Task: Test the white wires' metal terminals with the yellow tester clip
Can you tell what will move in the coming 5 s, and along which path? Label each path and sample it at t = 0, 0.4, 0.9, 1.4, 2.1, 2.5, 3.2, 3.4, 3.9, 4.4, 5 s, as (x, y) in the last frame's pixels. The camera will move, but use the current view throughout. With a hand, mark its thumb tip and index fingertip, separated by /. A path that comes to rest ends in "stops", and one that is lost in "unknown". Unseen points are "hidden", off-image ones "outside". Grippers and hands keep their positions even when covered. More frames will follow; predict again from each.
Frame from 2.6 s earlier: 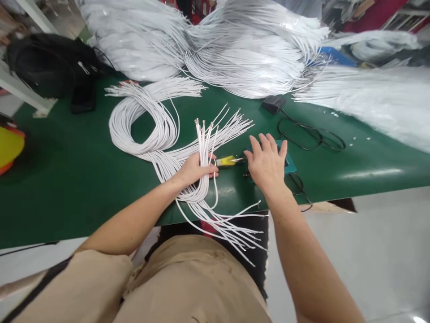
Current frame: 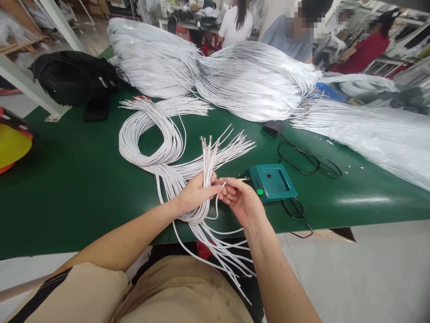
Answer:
left hand: (225, 186)/(213, 183) (224, 188)/(212, 184) (225, 187)/(224, 172) (222, 186)/(223, 173) (221, 186)/(220, 175) (221, 187)/(220, 177) (222, 182)/(220, 175) (220, 180)/(221, 179) (222, 182)/(218, 178) (226, 189)/(213, 182) (223, 182)/(211, 179)
right hand: (227, 177)/(221, 179) (229, 171)/(224, 185) (226, 179)/(222, 179) (231, 179)/(227, 176) (238, 181)/(236, 182) (242, 175)/(242, 165) (207, 217)/(211, 222) (210, 232)/(212, 239) (222, 173)/(224, 179) (242, 157)/(236, 162) (222, 170)/(219, 172)

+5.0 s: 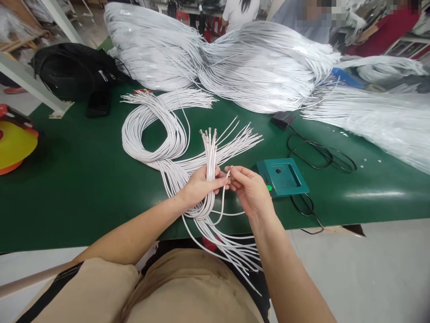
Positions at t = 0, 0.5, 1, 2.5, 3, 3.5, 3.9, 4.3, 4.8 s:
left hand: (230, 180)/(218, 176) (232, 184)/(218, 180) (232, 184)/(220, 180) (231, 188)/(236, 175) (228, 182)/(227, 169) (226, 185)/(224, 172) (227, 186)/(224, 173) stops
right hand: (230, 167)/(226, 169) (231, 163)/(229, 174) (240, 171)/(231, 170) (231, 179)/(230, 181) (242, 175)/(237, 169) (248, 176)/(242, 178) (253, 169)/(253, 158) (243, 182)/(240, 173) (221, 243)/(217, 243)

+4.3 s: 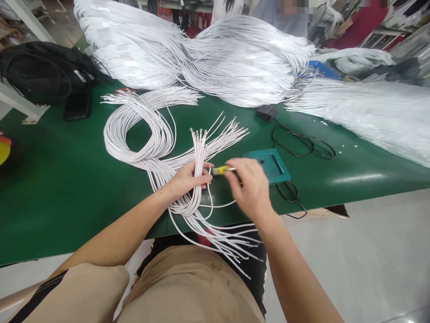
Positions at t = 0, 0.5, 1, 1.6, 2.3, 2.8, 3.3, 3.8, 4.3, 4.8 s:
left hand: (213, 177)/(212, 166) (214, 172)/(214, 167) (217, 181)/(208, 175) (216, 175)/(205, 172) (218, 176)/(205, 174) (217, 177)/(218, 164) (214, 174)/(213, 163) stops
right hand: (227, 173)/(226, 165) (212, 234)/(208, 234) (227, 145)/(229, 153) (216, 164)/(216, 168) (218, 161)/(216, 173) (218, 169)/(216, 172) (228, 167)/(223, 162) (232, 168)/(228, 169) (243, 157)/(248, 145) (202, 203)/(202, 207)

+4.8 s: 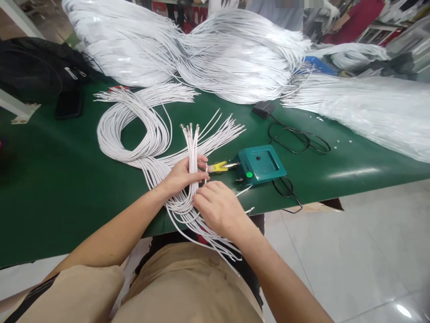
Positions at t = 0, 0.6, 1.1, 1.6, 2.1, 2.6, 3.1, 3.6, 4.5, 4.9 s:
bundle of white wires: (193, 159) (196, 167) (200, 165) (194, 159) stops
left hand: (209, 174)/(206, 161) (209, 174)/(206, 167) (216, 184)/(205, 176) (212, 173)/(199, 172) (212, 172)/(199, 173) (213, 174)/(200, 173) (213, 173)/(202, 172) (212, 176)/(219, 165) (211, 172)/(210, 161) (211, 173)/(208, 162)
right hand: (198, 200)/(198, 204) (205, 225)/(201, 225) (214, 156)/(217, 160) (219, 147)/(215, 157) (212, 160)/(210, 164) (210, 152)/(210, 165) (219, 159)/(211, 163) (215, 168)/(215, 172) (227, 166)/(223, 165) (228, 166)/(225, 168)

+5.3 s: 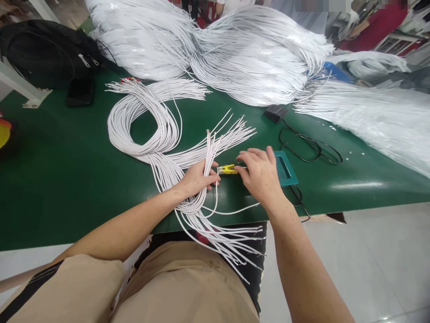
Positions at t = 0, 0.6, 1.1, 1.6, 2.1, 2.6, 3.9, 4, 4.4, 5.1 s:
left hand: (222, 178)/(218, 166) (222, 176)/(220, 163) (220, 172)/(219, 169) (224, 179)/(220, 176) (218, 171)/(211, 166) (220, 174)/(213, 168) (224, 174)/(223, 159) (224, 174)/(223, 159) (224, 176)/(227, 165) (221, 173)/(219, 163)
right hand: (240, 164)/(238, 161) (243, 168)/(244, 155) (212, 216)/(210, 222) (226, 159)/(226, 168) (220, 171)/(220, 177) (237, 150)/(231, 158) (228, 162)/(222, 166) (228, 164)/(223, 166) (223, 168)/(222, 169) (240, 170)/(236, 171)

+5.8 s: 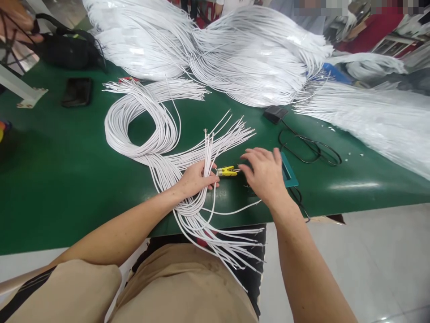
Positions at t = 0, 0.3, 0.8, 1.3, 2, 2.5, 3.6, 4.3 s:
left hand: (220, 178)/(217, 168) (219, 177)/(215, 166) (218, 174)/(217, 172) (223, 185)/(225, 178) (220, 176)/(213, 170) (220, 175)/(210, 172) (222, 180)/(214, 177) (222, 185)/(230, 172)
right hand: (241, 164)/(241, 159) (250, 160)/(256, 148) (211, 216)/(208, 221) (229, 151)/(233, 159) (232, 156)/(227, 160) (222, 166)/(218, 167) (228, 166)/(221, 169) (229, 171)/(228, 178)

